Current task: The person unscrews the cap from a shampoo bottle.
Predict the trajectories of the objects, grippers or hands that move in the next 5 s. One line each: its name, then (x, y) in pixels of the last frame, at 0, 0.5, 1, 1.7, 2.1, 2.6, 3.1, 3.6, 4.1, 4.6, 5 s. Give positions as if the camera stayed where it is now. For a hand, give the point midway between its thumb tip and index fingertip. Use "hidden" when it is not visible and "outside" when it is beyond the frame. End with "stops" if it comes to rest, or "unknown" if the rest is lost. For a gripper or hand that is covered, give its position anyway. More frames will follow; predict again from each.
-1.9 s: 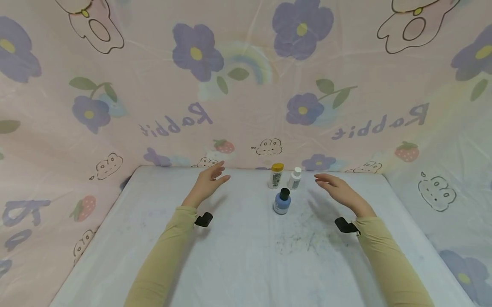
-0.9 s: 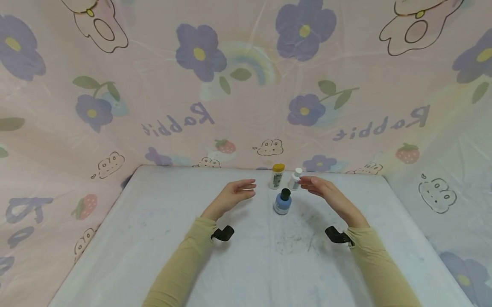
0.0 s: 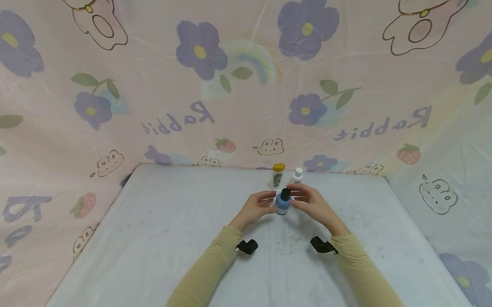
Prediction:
blue shampoo bottle: (282, 205) (282, 204) (282, 204) (276, 203) (273, 204) (266, 203) stops
black bottle cap: (285, 194) (285, 193) (286, 192) (280, 193) (277, 194) (271, 194) stops
left hand: (279, 202) (282, 202) (283, 202) (280, 204) (279, 204) (272, 204) (270, 203) stops
right hand: (291, 195) (286, 194) (286, 193) (281, 194) (277, 195) (273, 194) stops

